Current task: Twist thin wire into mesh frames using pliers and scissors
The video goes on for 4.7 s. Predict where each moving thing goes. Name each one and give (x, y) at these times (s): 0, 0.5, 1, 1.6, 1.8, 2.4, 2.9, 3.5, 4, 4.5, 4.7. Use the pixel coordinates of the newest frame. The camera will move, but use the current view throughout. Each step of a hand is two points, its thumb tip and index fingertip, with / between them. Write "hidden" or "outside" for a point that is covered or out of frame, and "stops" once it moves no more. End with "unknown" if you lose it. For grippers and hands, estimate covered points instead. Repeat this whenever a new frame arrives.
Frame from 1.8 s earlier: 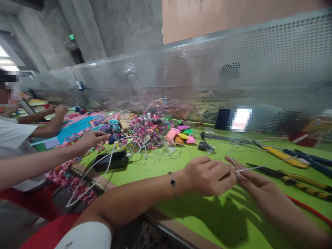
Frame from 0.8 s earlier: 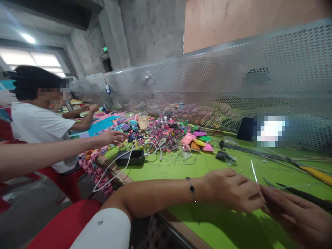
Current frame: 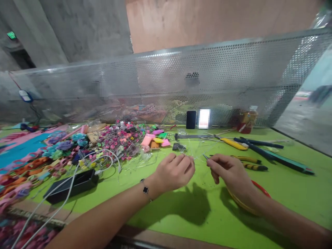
thin silver wire frame: (195, 159) (199, 167) (197, 165) (195, 170) (194, 169) (195, 168) (190, 164) (196, 168) (198, 167) (195, 165) (195, 164)
left hand: (190, 162)/(191, 163) (196, 175)/(195, 173) (195, 170)/(194, 170) (198, 173)/(198, 177) (200, 171)/(197, 176) (197, 171)/(195, 177) (195, 161)/(191, 163) (201, 167)/(196, 171) (201, 169)/(199, 176) (198, 165)/(196, 173) (197, 165)/(196, 173)
right hand: (202, 162)/(205, 169) (195, 167)/(192, 159) (195, 168)/(193, 168) (198, 168)/(194, 169) (198, 167)/(194, 166) (197, 167)/(195, 165) (204, 169)/(194, 168) (206, 171)/(197, 169) (205, 183)/(204, 184) (201, 178)/(202, 184) (201, 174)/(206, 184)

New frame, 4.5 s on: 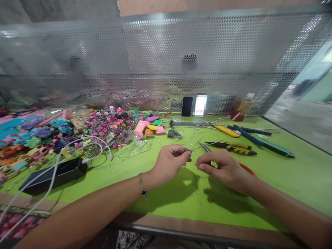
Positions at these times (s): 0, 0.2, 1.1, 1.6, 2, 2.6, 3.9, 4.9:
thin silver wire frame: (190, 152) (189, 151) (187, 151) (192, 155) (188, 152) (193, 161) (196, 166) (196, 163)
left hand: (192, 152)/(190, 159) (192, 151)/(190, 159) (190, 149)/(188, 155) (193, 155)/(187, 164) (194, 151)/(188, 156) (198, 160)/(192, 164) (202, 169)/(196, 174) (198, 167)/(194, 172)
right hand: (196, 165)/(196, 170) (196, 160)/(199, 169) (193, 160)/(188, 159) (192, 159)/(191, 162) (200, 153)/(197, 154) (201, 152)/(202, 157) (198, 165)/(195, 166) (200, 160)/(197, 163)

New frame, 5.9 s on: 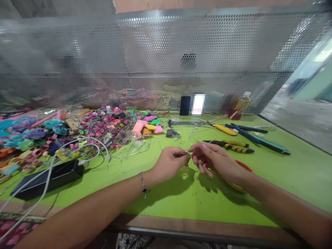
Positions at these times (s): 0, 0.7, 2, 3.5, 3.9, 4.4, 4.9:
left hand: (191, 157)/(189, 165) (190, 157)/(188, 160) (188, 155)/(187, 158) (192, 152)/(188, 159) stops
right hand: (198, 145)/(188, 152) (192, 156)/(194, 151) (193, 155)/(188, 155) (188, 163)/(187, 154) (192, 155)/(190, 153) (194, 147)/(195, 150) (193, 150)/(194, 146)

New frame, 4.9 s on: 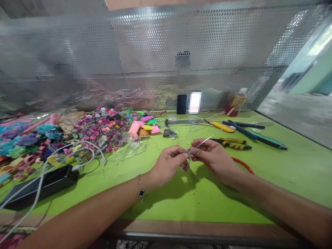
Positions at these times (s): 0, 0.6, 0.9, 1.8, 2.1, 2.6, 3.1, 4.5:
thin silver wire frame: (188, 154) (188, 152) (189, 154) (191, 162) (190, 164) (190, 161) (191, 165) (192, 166)
left hand: (191, 155)/(187, 160) (193, 151)/(189, 156) (194, 155)/(189, 161) (195, 164)/(190, 166) (193, 168)/(189, 169) (193, 160)/(188, 165) (198, 167)/(190, 173) (195, 166)/(189, 171)
right hand: (190, 150)/(191, 146) (190, 149)/(188, 141) (191, 151)/(192, 147) (192, 162)/(188, 159) (193, 160)/(189, 164) (193, 162)/(188, 157) (192, 162)/(190, 165) (201, 149)/(196, 154)

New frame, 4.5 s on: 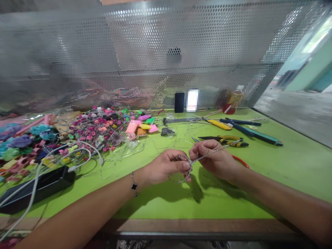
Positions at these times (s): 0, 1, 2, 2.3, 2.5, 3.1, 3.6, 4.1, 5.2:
thin silver wire frame: (190, 164) (185, 152) (187, 158) (194, 170) (200, 179) (185, 151) (180, 146) (188, 154) (181, 150)
left hand: (192, 164)/(187, 169) (188, 151)/(183, 157) (192, 160)/(188, 167) (188, 171)/(186, 177) (195, 185)/(189, 186) (185, 152)/(184, 160) (184, 146)/(180, 151) (185, 157)/(183, 165) (185, 150)/(181, 156)
right hand: (198, 147)/(193, 152) (192, 151)/(192, 150) (200, 155)/(197, 160) (194, 170)/(200, 167) (197, 175)/(201, 171) (184, 150)/(193, 161) (190, 145)/(184, 145) (183, 144)/(196, 157) (194, 143)/(184, 146)

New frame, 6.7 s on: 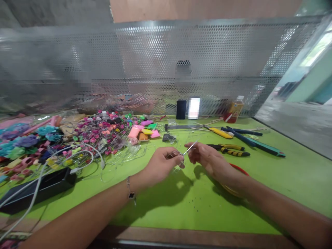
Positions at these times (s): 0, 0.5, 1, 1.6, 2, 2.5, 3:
thin silver wire frame: (182, 156) (188, 162) (186, 163) (183, 156) (187, 162) (184, 158) (186, 162)
left hand: (185, 158)/(181, 164) (189, 165)/(185, 172) (190, 163)/(182, 167) (185, 160)/(181, 166) (191, 165)/(184, 170) (188, 161)/(181, 166) (191, 165)/(184, 169)
right hand: (195, 147)/(187, 152) (191, 153)/(200, 165) (192, 154)/(192, 163) (190, 150)/(190, 159) (193, 150)/(196, 164) (193, 151)/(187, 154) (194, 152)/(193, 163)

